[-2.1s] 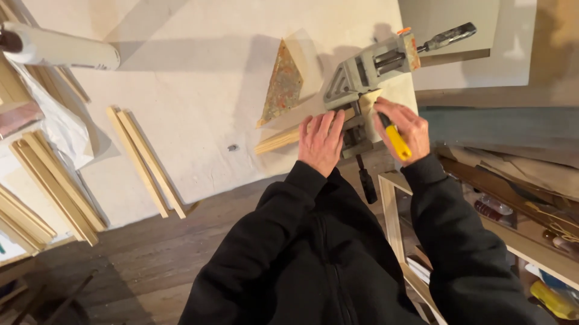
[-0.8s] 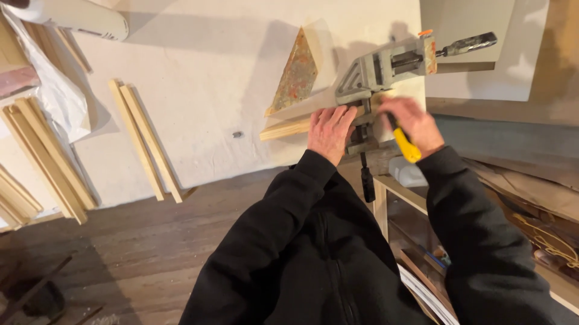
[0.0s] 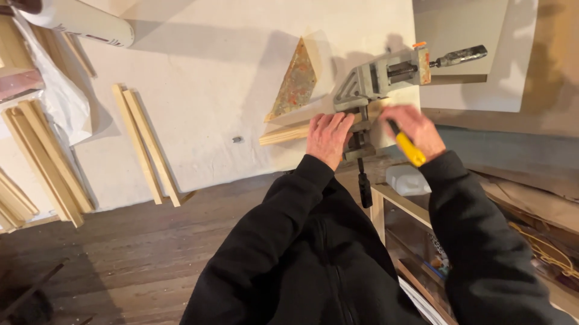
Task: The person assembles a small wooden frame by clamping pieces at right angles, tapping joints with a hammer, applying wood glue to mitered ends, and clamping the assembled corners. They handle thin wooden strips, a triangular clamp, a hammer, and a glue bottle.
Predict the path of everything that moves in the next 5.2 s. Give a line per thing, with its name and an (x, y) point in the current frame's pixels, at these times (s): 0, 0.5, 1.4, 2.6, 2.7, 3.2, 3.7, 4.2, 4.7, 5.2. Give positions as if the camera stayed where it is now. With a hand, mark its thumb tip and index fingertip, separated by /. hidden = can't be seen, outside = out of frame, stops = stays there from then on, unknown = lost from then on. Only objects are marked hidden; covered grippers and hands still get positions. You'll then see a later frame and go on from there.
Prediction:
yellow and black utility knife: (405, 143) (411, 135) (361, 193) (152, 178) (145, 177) (140, 186) stops
white glue bottle with brown nozzle: (74, 19) (74, 19) (74, 19) (74, 19) (74, 19) (74, 19) (69, 46) outside (183, 194) (92, 199)
L-shaped wooden frame half: (152, 146) (152, 146) (152, 146) (152, 146) (152, 146) (160, 137) (146, 252) outside outside outside
left hand: (349, 135)/(353, 116) (350, 135)/(354, 116) (277, 235)/(280, 233) (151, 253)/(164, 254) (149, 241)/(151, 237) (179, 170)/(163, 163) (151, 271)/(144, 264) (111, 271)/(104, 273) (115, 272)/(104, 281) (110, 295)/(94, 296)
right hand: (388, 127)/(384, 117) (398, 120)/(395, 111) (311, 226)/(306, 217) (119, 190)/(117, 188) (116, 190)/(106, 188) (109, 45)/(99, 76) (81, 19)/(65, 46) outside (184, 210)/(182, 173) (70, 222)/(92, 179)

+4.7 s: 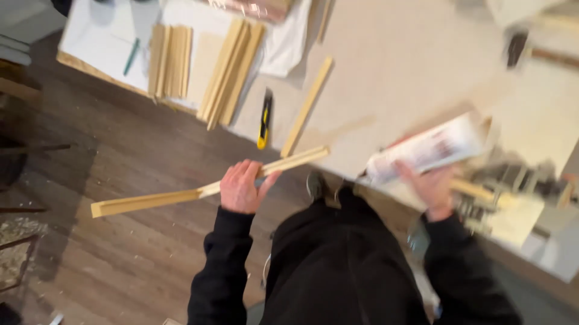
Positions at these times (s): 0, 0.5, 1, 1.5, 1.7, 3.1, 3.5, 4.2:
white glue bottle with brown nozzle: (423, 151) (481, 112) (474, 109) (473, 109) (471, 110) (358, 80) (332, 80) (329, 79)
L-shaped wooden frame half: (204, 191) (204, 192) (203, 189) (203, 190) (203, 190) (267, 177) (272, 177) (272, 177)
left hand: (277, 171)/(260, 173) (291, 187)/(271, 178) (291, 186)/(271, 178) (294, 187)/(272, 178) (294, 187)/(273, 178) (355, 173)/(332, 173) (360, 177)/(341, 171) (361, 176)/(343, 170)
right hand: (397, 162)/(420, 136) (491, 117)/(460, 98) (472, 115)/(449, 102) (469, 113)/(448, 105) (464, 113)/(449, 103) (368, 92)/(346, 61) (305, 98)/(294, 77) (293, 97)/(290, 75)

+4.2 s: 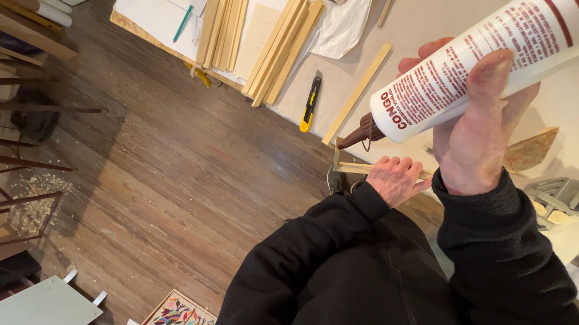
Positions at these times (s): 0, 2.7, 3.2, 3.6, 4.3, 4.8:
white glue bottle with brown nozzle: (470, 70) hidden outside outside (550, 143) outside
L-shaped wooden frame half: (342, 167) (416, 90) stops
L-shaped wooden frame half: (357, 93) (368, 97) (322, 122) (209, 144) (205, 105) (235, 162)
left hand: (430, 182)/(410, 174) (355, 128)/(353, 112) (311, 149)/(313, 131) (212, 152)/(210, 139) (228, 87)/(229, 80) (335, 170)/(311, 154)

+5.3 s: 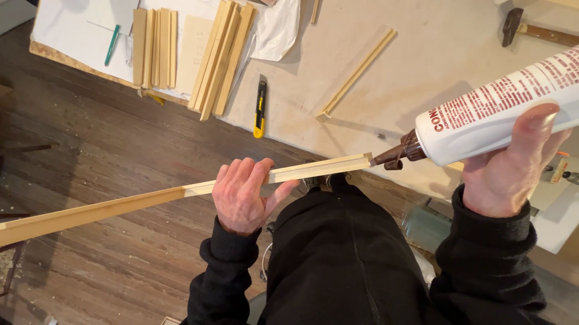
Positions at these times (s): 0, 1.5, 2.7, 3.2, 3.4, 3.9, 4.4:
white glue bottle with brown nozzle: (502, 110) hidden hidden outside outside outside outside
L-shaped wooden frame half: (188, 190) (275, 169) (278, 167) (202, 206) (201, 220) (219, 218) (250, 176)
left hand: (297, 179)/(269, 167) (373, 173)/(342, 173) (375, 172)/(346, 169) (299, 174)/(276, 177) (296, 178)/(273, 181) (311, 169)/(287, 169) (351, 172)/(325, 162)
right hand: (537, 130)/(538, 94) (354, 135)/(344, 77) (404, 89)/(390, 28) outside outside outside (468, 166)/(454, 147)

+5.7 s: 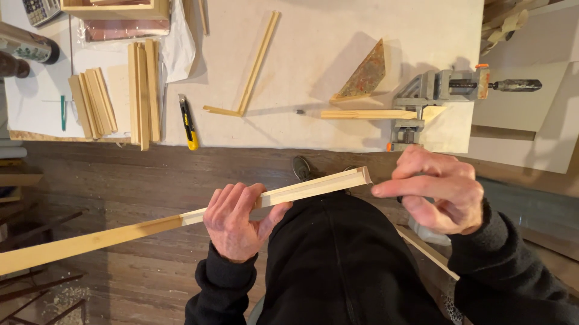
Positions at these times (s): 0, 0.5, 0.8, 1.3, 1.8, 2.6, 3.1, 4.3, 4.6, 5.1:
L-shaped wooden frame half: (184, 219) (182, 224) (180, 224) (177, 225) (178, 226) (173, 227) (169, 230) (256, 191) (222, 204) (200, 218)
left hand: (289, 201)/(260, 194) (289, 206)/(259, 198) (287, 205)/(256, 199) (285, 205)/(255, 198) (285, 205)/(256, 200) (281, 203)/(250, 198) (274, 204)/(245, 200) (87, 252)/(116, 195) (299, 193)/(303, 149) (270, 188)/(286, 145)
right hand: (402, 188)/(381, 179) (393, 183)/(374, 168) (394, 180)/(374, 163) (387, 184)/(365, 168) (386, 185)/(365, 169) (395, 186)/(368, 171) (420, 184)/(395, 166) (341, 138)/(355, 75) (309, 153)/(333, 89) (334, 162)/(348, 113)

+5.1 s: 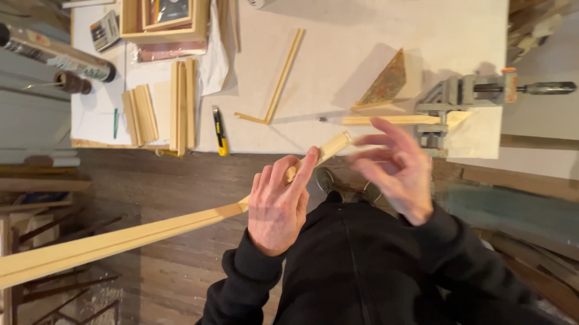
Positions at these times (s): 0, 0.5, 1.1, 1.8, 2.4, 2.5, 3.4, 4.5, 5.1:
L-shaped wooden frame half: (233, 209) (218, 213) (219, 215) (216, 214) (216, 213) (215, 214) (217, 212) (368, 92) (464, 32)
left hand: (297, 187)/(313, 146) (287, 200)/(307, 161) (289, 205)/(311, 168) (289, 207)/(310, 172) (289, 208)/(313, 172) (289, 207)/(313, 172) (292, 209)/(314, 173) (394, 167)/(416, 154) (311, 74)/(290, 53)
right hand: (359, 165)/(373, 119) (361, 165)/(348, 151) (370, 169)/(355, 156) (383, 176)/(364, 164) (387, 184)/(369, 176) (387, 183)/(369, 173) (390, 182)/(370, 172) (410, 109)/(421, 66) (476, 50)/(503, 18)

